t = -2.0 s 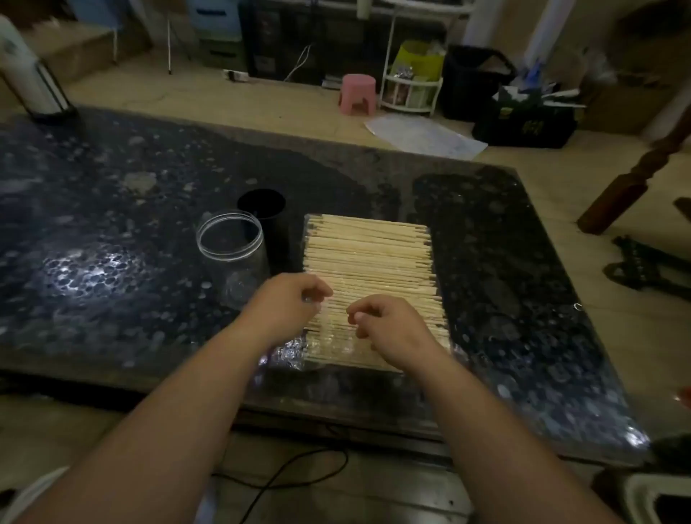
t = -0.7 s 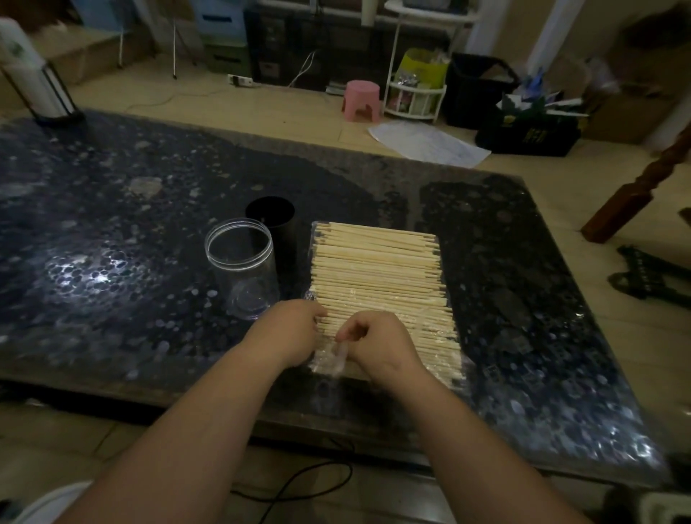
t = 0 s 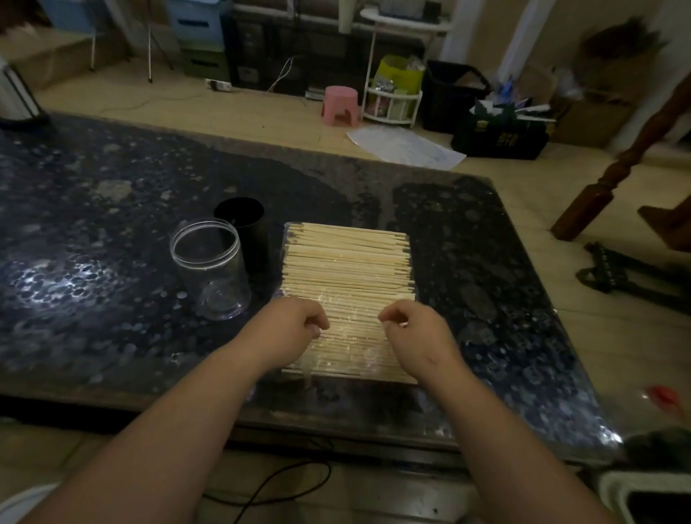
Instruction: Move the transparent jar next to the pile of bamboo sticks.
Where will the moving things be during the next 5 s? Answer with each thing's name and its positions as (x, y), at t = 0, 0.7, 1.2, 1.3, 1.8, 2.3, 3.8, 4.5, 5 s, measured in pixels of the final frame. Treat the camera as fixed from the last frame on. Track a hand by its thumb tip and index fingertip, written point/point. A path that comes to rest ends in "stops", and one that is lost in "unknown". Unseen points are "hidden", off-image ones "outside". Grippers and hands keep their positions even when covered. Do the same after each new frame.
clear plastic package of bamboo sticks: (348, 300) (350, 301) (350, 301) (350, 303) (349, 304) (347, 305) (353, 284) stops
left hand: (314, 324)/(327, 323) (344, 337)/(373, 328) (315, 335)/(334, 332) (312, 337)/(323, 334) (300, 380)/(305, 348) (294, 334)/(289, 337) (289, 307)/(299, 273) (286, 312)/(289, 308) (262, 278)/(252, 242)
right hand: (385, 320)/(375, 318) (380, 338)/(381, 349) (386, 356)/(386, 361) (373, 352)/(381, 377) (362, 380)/(353, 378) (331, 357)/(325, 349) (360, 326)/(356, 323) (337, 358)/(326, 354) (333, 342)/(322, 332)

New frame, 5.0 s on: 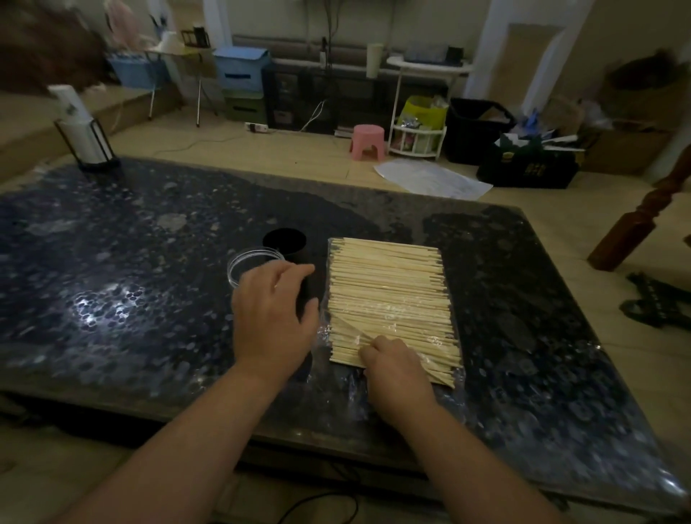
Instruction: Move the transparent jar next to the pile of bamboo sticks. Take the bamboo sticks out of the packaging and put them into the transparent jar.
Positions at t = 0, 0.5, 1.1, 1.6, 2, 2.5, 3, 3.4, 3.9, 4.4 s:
transparent plastic jar: (255, 277) (258, 289) (283, 282) (301, 289) (315, 296) (313, 296) (321, 296) (315, 294) stops
small bunch of bamboo sticks: (391, 360) (393, 366) (396, 377) (413, 364) (432, 311) (443, 294) (377, 305) (344, 304) stops
left hand: (309, 301)/(302, 268) (286, 287)/(216, 253) (316, 294)/(267, 249) (332, 314)/(294, 254) (338, 330)/(321, 262) (334, 324)/(315, 253) (340, 327)/(326, 250) (336, 322)/(315, 246) (335, 320)/(310, 245) (336, 320)/(310, 243)
right hand: (371, 366)/(360, 356) (368, 361)/(360, 355) (369, 366)/(369, 355) (381, 350)/(378, 344) (401, 289)/(418, 311) (450, 260)/(425, 277) (377, 293)/(386, 291) (409, 286)/(398, 279) (373, 336)/(369, 343) (370, 363)/(356, 346)

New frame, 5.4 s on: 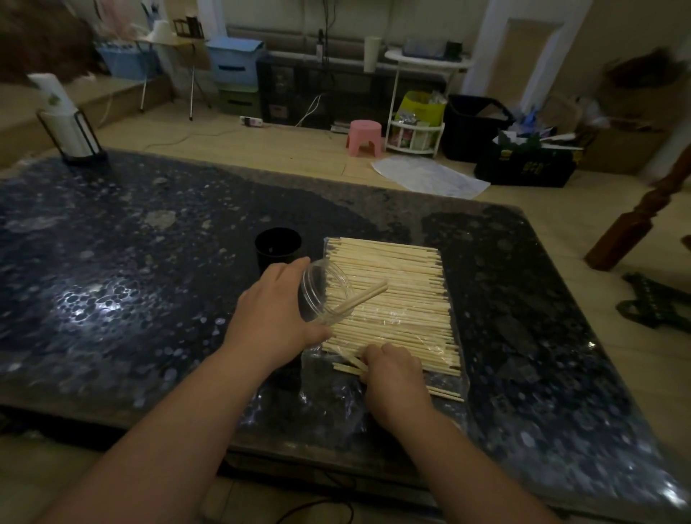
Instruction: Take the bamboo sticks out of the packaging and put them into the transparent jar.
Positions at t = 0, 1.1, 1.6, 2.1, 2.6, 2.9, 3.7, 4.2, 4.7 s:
small bunch of bamboo sticks: (396, 378) (410, 370) (417, 330) (422, 304) (389, 313) (365, 317) (346, 312) (347, 307) (346, 306)
left hand: (335, 329)/(305, 249) (336, 327)/(303, 249) (334, 331)/(304, 252) (332, 342)/(316, 269) (331, 340)/(317, 264) (332, 337)/(318, 263) (329, 330)/(306, 256) stops
right hand: (366, 368)/(361, 356) (374, 357)/(369, 340) (383, 317)/(397, 324) (411, 281)/(399, 293) (384, 293)/(395, 302) (414, 295)/(395, 301) (366, 355)/(351, 348) (360, 364)/(351, 351) (349, 362)/(351, 350)

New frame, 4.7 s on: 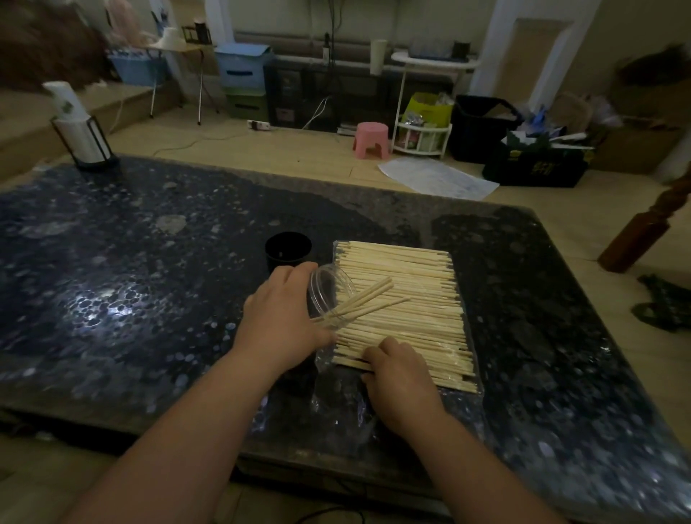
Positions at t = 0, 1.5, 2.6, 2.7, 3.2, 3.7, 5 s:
small bunch of bamboo sticks: (404, 373) (407, 387) (433, 345) (427, 335) (428, 307) (401, 310) (353, 304)
right hand: (360, 367)/(362, 355) (365, 370)/(373, 360) (373, 322)/(390, 336) (402, 300)/(411, 322) (442, 277)/(420, 297) (395, 287)/(404, 292) (383, 365)/(366, 341)

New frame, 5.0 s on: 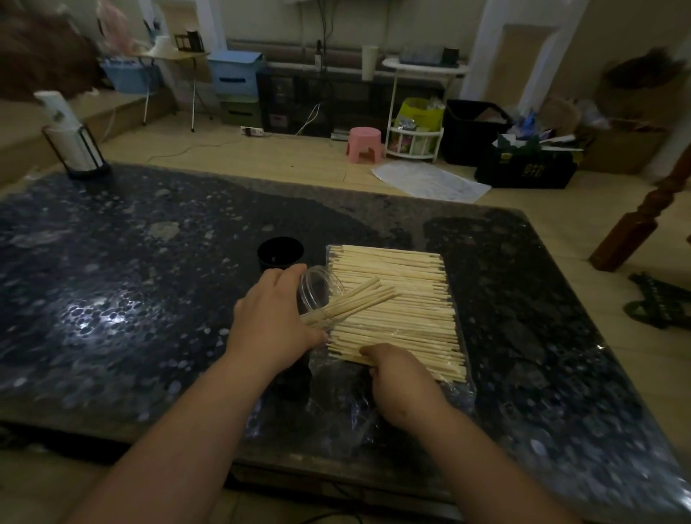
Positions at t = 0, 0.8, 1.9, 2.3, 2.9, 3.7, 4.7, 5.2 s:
small bunch of bamboo sticks: hidden (396, 369) (403, 386) (403, 383) (403, 344) (400, 305) (346, 301) (344, 297)
right hand: (376, 367)/(360, 344) (362, 371)/(358, 353) (370, 371)/(371, 359) (366, 373)/(366, 360) (361, 342)/(378, 351) (405, 278)/(397, 296) (409, 301)/(395, 317) (364, 355)/(368, 373)

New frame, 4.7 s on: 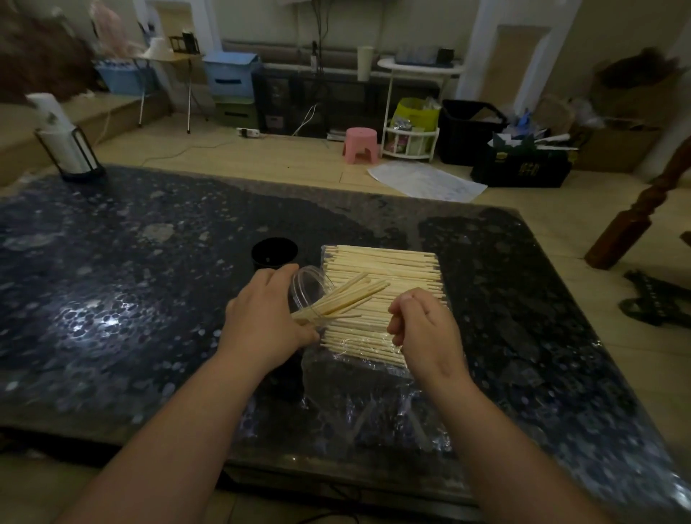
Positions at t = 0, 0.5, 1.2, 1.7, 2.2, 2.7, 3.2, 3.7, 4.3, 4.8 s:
small bunch of bamboo sticks: hidden hidden hidden hidden (390, 359) (389, 362) (390, 363) (391, 370) (396, 378) (398, 376)
right hand: (402, 300)/(388, 316) (358, 355)/(362, 373) (357, 382)/(339, 374) (352, 368)/(352, 332) (362, 364)/(354, 338) (351, 363)/(355, 348) (350, 362)/(356, 348) (351, 363)/(359, 352) (358, 371)/(369, 360) (365, 373)/(363, 360)

